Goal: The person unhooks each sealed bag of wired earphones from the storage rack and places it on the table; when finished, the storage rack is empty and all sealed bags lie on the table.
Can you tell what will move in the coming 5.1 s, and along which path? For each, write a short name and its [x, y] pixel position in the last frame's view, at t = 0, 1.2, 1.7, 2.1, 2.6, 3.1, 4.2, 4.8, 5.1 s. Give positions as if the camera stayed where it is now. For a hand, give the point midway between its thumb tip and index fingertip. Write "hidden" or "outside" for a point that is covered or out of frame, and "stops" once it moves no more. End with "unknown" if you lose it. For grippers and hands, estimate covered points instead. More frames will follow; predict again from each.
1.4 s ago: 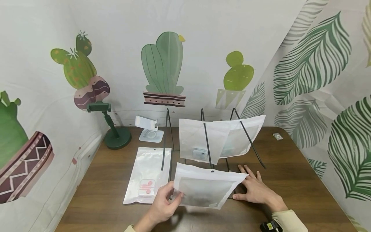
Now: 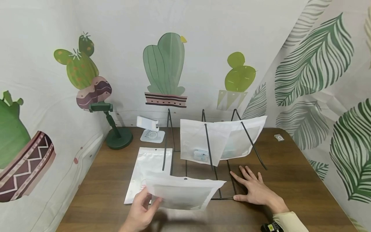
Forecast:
white sealed bag with gray earphones: [183, 192] [136, 188] [119, 183] [110, 178] [105, 174] [102, 173] [105, 169] [109, 172] [109, 172]
left hand: [163, 194] [120, 193] [105, 190] [94, 187] [88, 186] [84, 184] [86, 177] stops

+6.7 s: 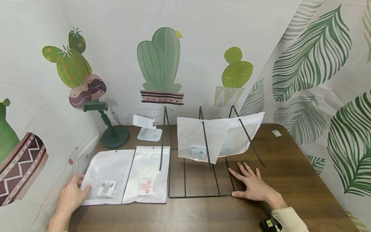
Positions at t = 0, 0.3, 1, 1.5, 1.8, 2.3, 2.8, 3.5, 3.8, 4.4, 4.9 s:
left hand: [84, 181] [84, 182] [85, 183] [100, 177] [111, 175] [135, 176] [146, 177] [159, 182] [164, 183] [170, 183] [171, 182]

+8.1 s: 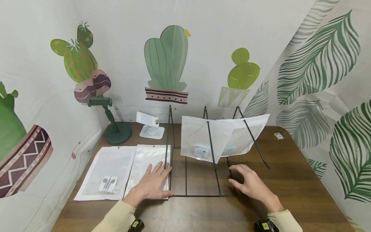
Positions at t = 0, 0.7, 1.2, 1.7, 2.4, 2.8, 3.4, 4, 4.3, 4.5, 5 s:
right hand: [231, 175] [225, 166] [223, 161] [220, 157] [216, 155] [213, 154] [211, 154] [209, 154] [208, 154] [209, 155] [211, 157]

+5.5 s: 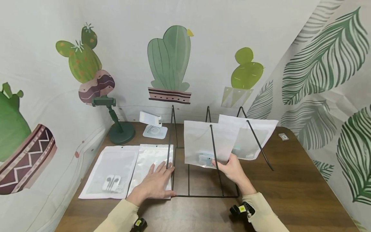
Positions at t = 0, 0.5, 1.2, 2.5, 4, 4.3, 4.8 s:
white sealed bag with blue earphones: [210, 145] [210, 148] [211, 152] [212, 159] [214, 170] [215, 172] [215, 175]
right hand: [215, 160] [216, 163] [218, 167] [220, 175] [221, 179] [221, 180] [221, 183]

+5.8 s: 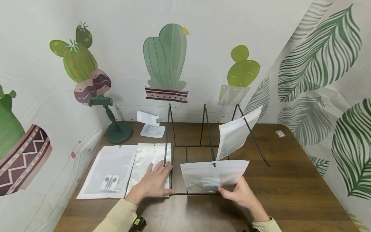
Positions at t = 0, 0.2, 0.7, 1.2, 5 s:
white sealed bag with blue earphones: [213, 177] [213, 177] [216, 179] [230, 182] hidden
right hand: [219, 183] [219, 184] [221, 185] [232, 191] unknown

